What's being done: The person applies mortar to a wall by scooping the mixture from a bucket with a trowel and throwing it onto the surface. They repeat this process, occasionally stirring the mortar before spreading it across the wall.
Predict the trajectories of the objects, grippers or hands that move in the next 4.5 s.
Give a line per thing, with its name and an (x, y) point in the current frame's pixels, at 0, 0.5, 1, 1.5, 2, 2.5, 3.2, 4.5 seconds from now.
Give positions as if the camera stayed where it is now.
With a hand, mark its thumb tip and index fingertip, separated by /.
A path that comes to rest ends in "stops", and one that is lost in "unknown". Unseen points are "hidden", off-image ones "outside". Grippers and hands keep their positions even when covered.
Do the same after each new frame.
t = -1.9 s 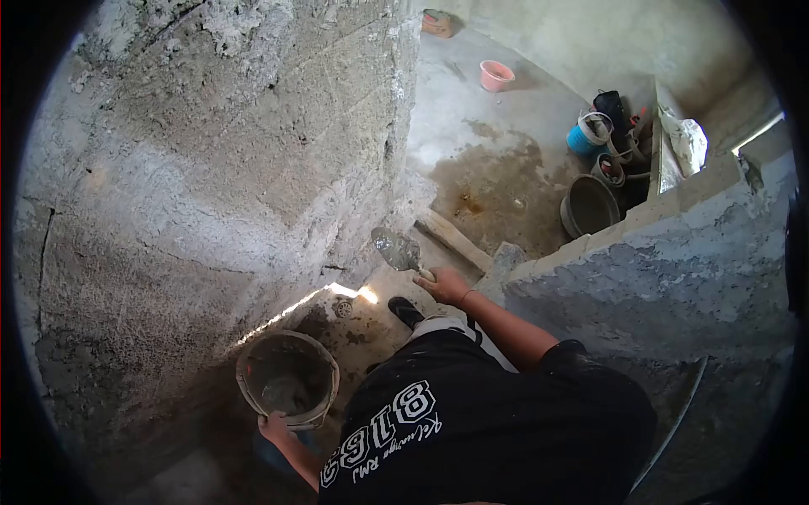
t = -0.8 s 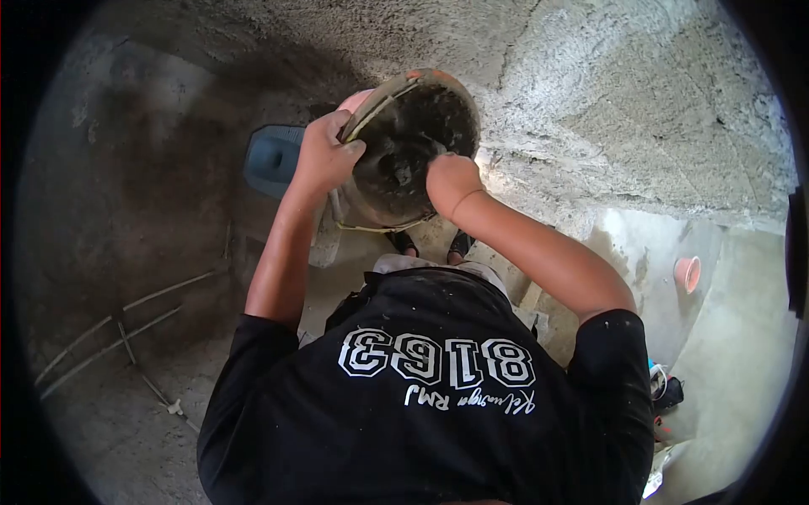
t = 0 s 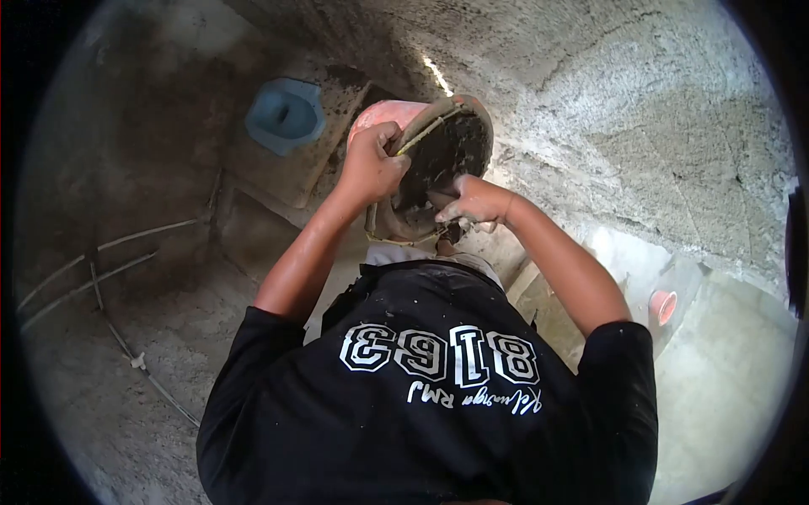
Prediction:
pink mortar bucket: (426, 164) (384, 116) (360, 99) (264, 153) (258, 166) (305, 140) (297, 144) (311, 134)
mortar trowel: (439, 199) (442, 162) (426, 146) (338, 169) outside outside outside hidden
left hand: (397, 158)/(390, 154) (324, 123)/(324, 110) (295, 124)/(292, 113) (207, 197)/(199, 196) (207, 206)/(201, 205) (246, 166)/(237, 165) (254, 163)/(245, 162) (273, 147)/(266, 145)
right hand: (439, 217)/(443, 207) (498, 213)/(484, 181) (490, 165)/(498, 148) (424, 152)/(418, 124) outside outside outside unknown

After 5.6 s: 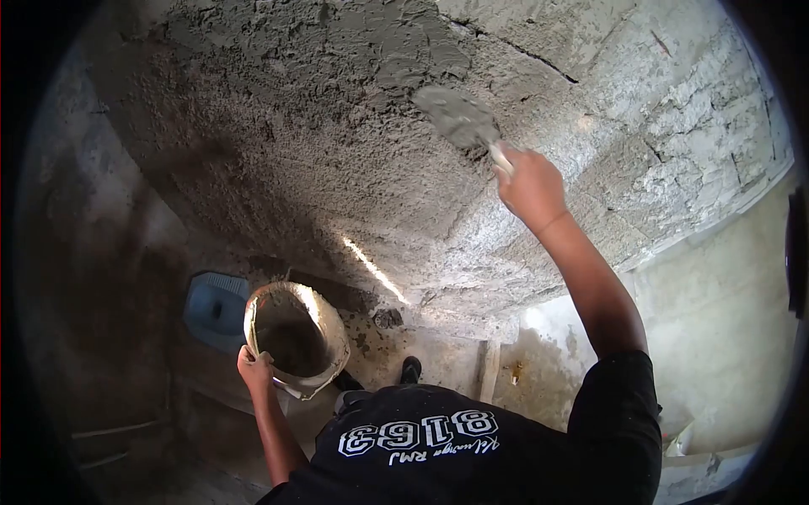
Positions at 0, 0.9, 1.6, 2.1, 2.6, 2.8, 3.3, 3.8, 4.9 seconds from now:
pink mortar bucket: (297, 338) (291, 341) (380, 294) (412, 288) (388, 284) (392, 284) (387, 295) (334, 358) (342, 340)
mortar trowel: (463, 124) (481, 182) (388, 282) (398, 323) (403, 306) (440, 301) (433, 294) (433, 350) (455, 186)
left hand: (265, 355)/(259, 355) (260, 356)/(256, 356) (339, 303)/(333, 302) (401, 295)/(395, 292) (349, 304)/(343, 302) (352, 300)/(350, 297) (350, 328)/(343, 329) (304, 408)/(297, 411) (305, 371)/(297, 373)
right hand: (499, 169)/(499, 145) (502, 213)/(504, 195) (399, 301)/(398, 296) (410, 328)/(409, 326) (445, 324)/(438, 315) (486, 307)/(475, 290) (473, 295)/(472, 281) (475, 317)/(465, 302) (478, 217)/(486, 208)

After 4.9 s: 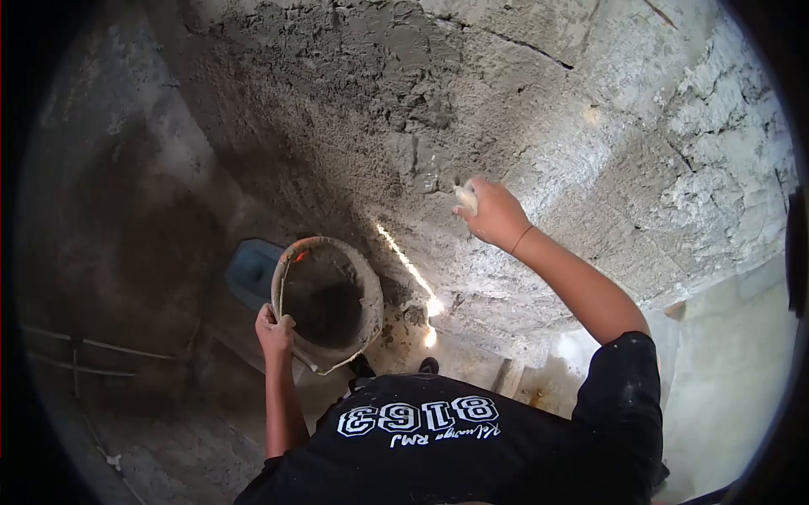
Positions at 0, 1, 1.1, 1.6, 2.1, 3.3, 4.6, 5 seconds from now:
pink mortar bucket: (327, 302) (308, 299) (309, 300) (312, 301) (312, 300) (316, 299) (306, 311) (310, 310)
mortar trowel: (442, 173) (507, 119) (505, 126) (427, 129) (488, 157) (423, 102) (399, 164) (442, 109)
left hand: (287, 320)/(279, 318) (276, 311)/(274, 304) (276, 310)/(277, 298) (279, 311)/(279, 301) (281, 308)/(275, 307) (283, 306)/(285, 291) (278, 319)/(273, 318) (279, 320)/(279, 311)
right hand: (462, 205)/(475, 199) (513, 160)/(526, 165) (504, 173)/(513, 180) (435, 167)/(448, 171) (487, 201)/(492, 207) (424, 150)/(434, 155) (402, 197)/(407, 205) (443, 148)/(451, 155)

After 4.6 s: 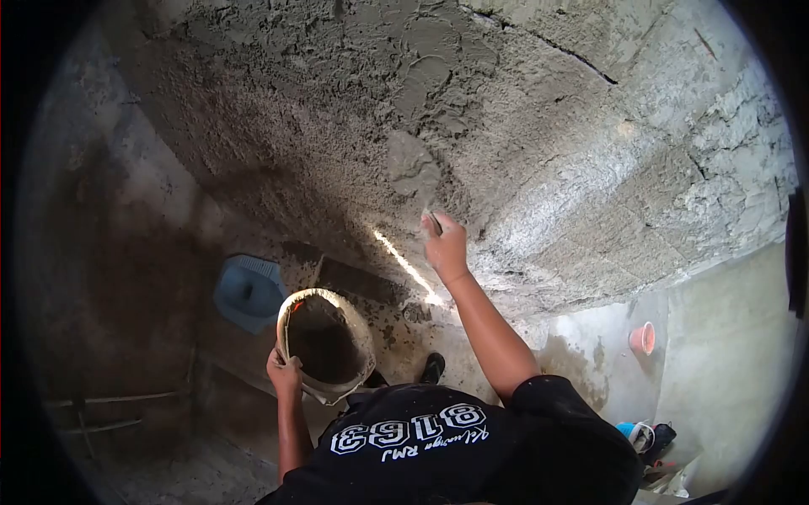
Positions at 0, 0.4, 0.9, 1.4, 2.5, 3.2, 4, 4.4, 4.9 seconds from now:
pink mortar bucket: (325, 345) (327, 342) (334, 340) (334, 342) (335, 337) (332, 338) (336, 345) (348, 340) (371, 293)
mortar trowel: (416, 177) (473, 118) (486, 109) (421, 172) (499, 72) (469, 73) (461, 138) (483, 221) (409, 296)
left hand: (296, 359)/(290, 359) (295, 358)/(294, 348) (302, 356)/(295, 330) (301, 358)/(295, 332) (304, 344)/(301, 342) (301, 347)/(298, 347) (304, 358)/(300, 350) (313, 352)/(309, 352) (335, 309)/(332, 298)
right hand: (423, 215)/(427, 222) (478, 165)/(483, 170) (493, 168)/(492, 174) (432, 207)/(438, 211) (518, 123)/(527, 133) (473, 123)/(477, 146) (467, 187)/(471, 198) (486, 260)/(485, 264) (444, 324)/(442, 309)

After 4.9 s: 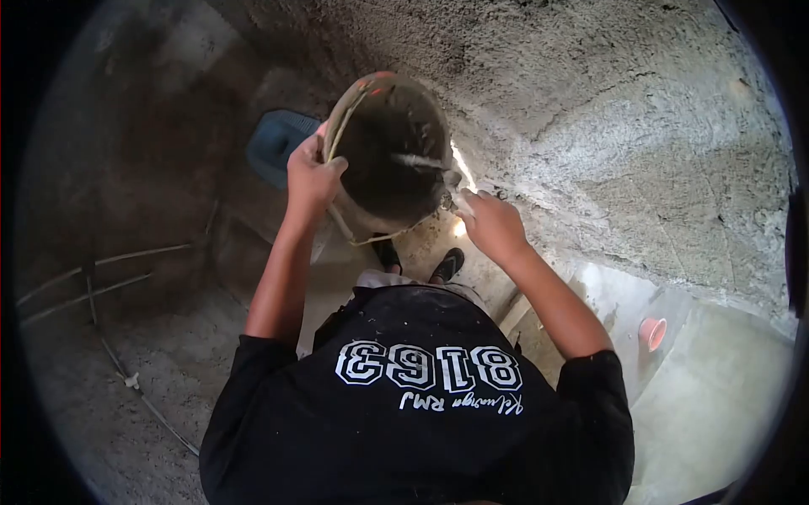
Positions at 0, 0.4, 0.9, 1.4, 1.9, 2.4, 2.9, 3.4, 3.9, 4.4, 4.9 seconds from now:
pink mortar bucket: (387, 153) (424, 161) (438, 176) (441, 178) (445, 179) (446, 178) (442, 201) (397, 186) (408, 162) (393, 174) (304, 229)
mortar trowel: (434, 169) (442, 184) (467, 171) (473, 174) (487, 173) (486, 164) (443, 243) (404, 226) (426, 198) (439, 193) (378, 275)
left hand: (339, 162)/(339, 149) (386, 156)/(373, 154) (409, 167)/(396, 165) (416, 164)/(419, 149) (424, 163)/(424, 153) (410, 163)/(411, 151) (422, 179)/(427, 171) (356, 183)/(351, 180) (349, 163)/(352, 138) (329, 186)/(318, 188) (253, 270)/(242, 274)
right hand: (464, 215)/(468, 197) (463, 208)/(463, 198) (483, 201)/(484, 196) (487, 205)/(488, 192) (501, 213)/(503, 212) (488, 194)/(492, 187) (459, 244)/(463, 240) (446, 253)/(429, 234) (484, 223)/(473, 198) (489, 212)/(494, 192) (457, 261)/(455, 234)

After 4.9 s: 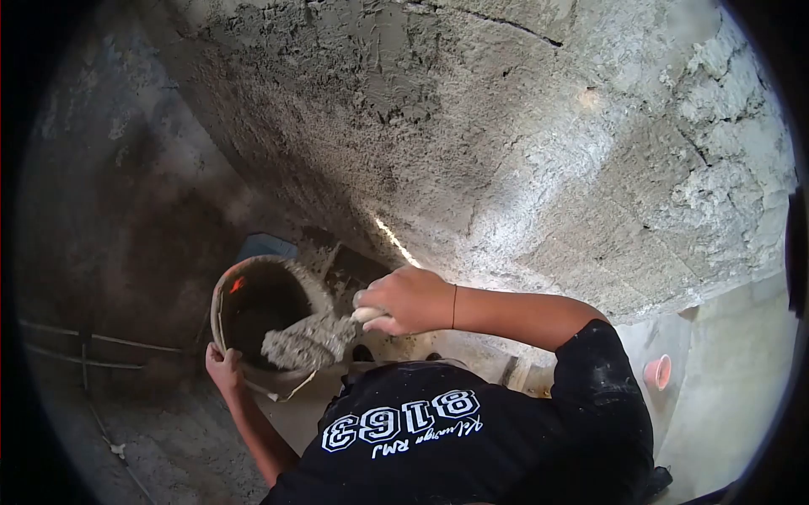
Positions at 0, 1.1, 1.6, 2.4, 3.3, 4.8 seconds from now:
pink mortar bucket: (274, 322) (294, 321) (281, 307) (281, 305) (285, 311) (293, 310)
mortar trowel: (316, 340) (442, 137) (405, 178) (374, 166) (404, 142) (422, 142)
left hand: (234, 350)/(226, 352) (259, 336)/(253, 335) (250, 318)/(245, 318) (252, 312)/(247, 311) (259, 315)/(254, 313) (265, 313)/(260, 312)
right hand: (373, 326)/(371, 308) (452, 200)/(465, 178) (415, 222)/(424, 204) (385, 202)/(397, 195) (412, 191)/(429, 179) (430, 189)/(444, 179)

